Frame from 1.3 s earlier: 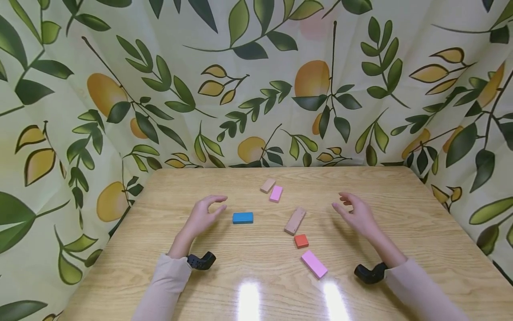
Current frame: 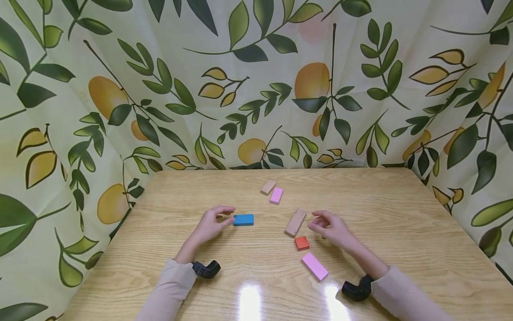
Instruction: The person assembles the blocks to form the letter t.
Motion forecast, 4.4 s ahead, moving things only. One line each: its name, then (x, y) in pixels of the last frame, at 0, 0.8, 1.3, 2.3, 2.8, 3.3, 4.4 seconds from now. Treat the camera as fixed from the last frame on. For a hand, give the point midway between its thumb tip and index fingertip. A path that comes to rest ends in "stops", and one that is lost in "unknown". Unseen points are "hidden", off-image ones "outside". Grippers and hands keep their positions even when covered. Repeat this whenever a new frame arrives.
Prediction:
right hand: (314, 222) (304, 228) (301, 228) (302, 229) (300, 230) (298, 230) (295, 225)

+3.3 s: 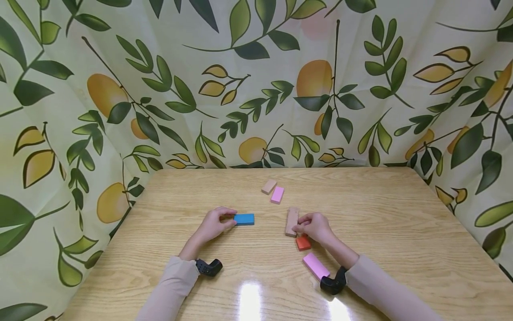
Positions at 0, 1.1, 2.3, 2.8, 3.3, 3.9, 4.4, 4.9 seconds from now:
long natural wood block: (292, 221) (290, 222) (286, 223) (284, 224) (283, 225) (281, 226) stops
right hand: (299, 230) (297, 225) (293, 227) (290, 227) (288, 228) (287, 229) stops

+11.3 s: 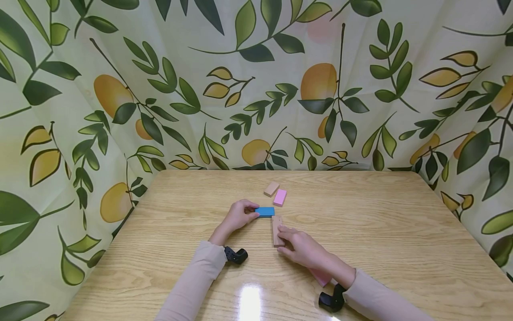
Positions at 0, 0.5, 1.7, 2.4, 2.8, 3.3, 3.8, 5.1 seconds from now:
left hand: (261, 213) (263, 212) (263, 214) (268, 219) (274, 225) (279, 229) stops
right hand: (281, 243) (281, 244) (281, 242) (282, 236) (285, 233) (285, 226) (289, 217) (293, 198)

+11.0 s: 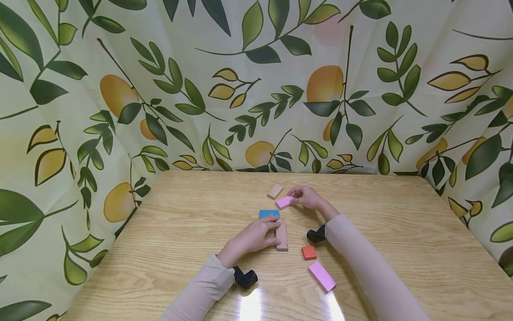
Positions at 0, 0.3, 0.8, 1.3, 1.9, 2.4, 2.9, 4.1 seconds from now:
right hand: (292, 200) (293, 201) (294, 202) (295, 203) (296, 205) (297, 206) (297, 207) (297, 211)

